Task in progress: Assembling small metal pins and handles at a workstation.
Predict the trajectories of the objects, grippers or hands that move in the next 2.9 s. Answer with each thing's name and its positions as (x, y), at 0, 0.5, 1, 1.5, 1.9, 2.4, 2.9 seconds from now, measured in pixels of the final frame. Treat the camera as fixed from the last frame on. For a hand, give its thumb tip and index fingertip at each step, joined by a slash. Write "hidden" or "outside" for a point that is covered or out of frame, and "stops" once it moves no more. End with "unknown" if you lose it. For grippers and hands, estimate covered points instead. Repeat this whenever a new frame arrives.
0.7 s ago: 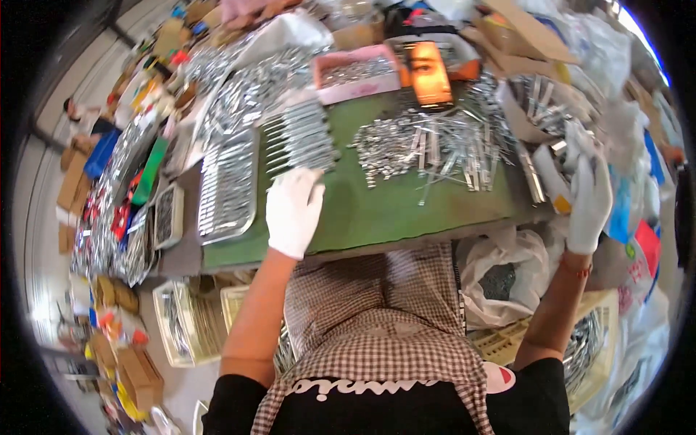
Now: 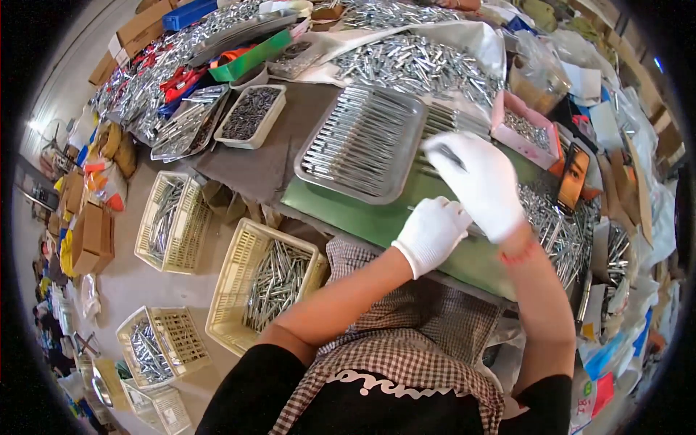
tubular metal handle: (455, 222) (460, 222) (465, 222) (496, 273) (497, 287) (502, 299) (499, 299)
thin metal pin with cylindrical end: hidden hidden (449, 107) (587, 272) (543, 293) (549, 303) (535, 305)
left hand: (462, 233)/(459, 223) (467, 229)/(474, 213) (460, 228)/(459, 217) (489, 281)/(489, 264) (487, 296)/(490, 280) (493, 309)/(494, 288) (492, 309)/(495, 290)
right hand: (436, 159)/(432, 149) (362, 104)/(365, 99) (445, 118)/(448, 98) (581, 277)/(591, 258) (532, 294)/(543, 285) (536, 306)/(545, 296) (519, 308)/(530, 293)

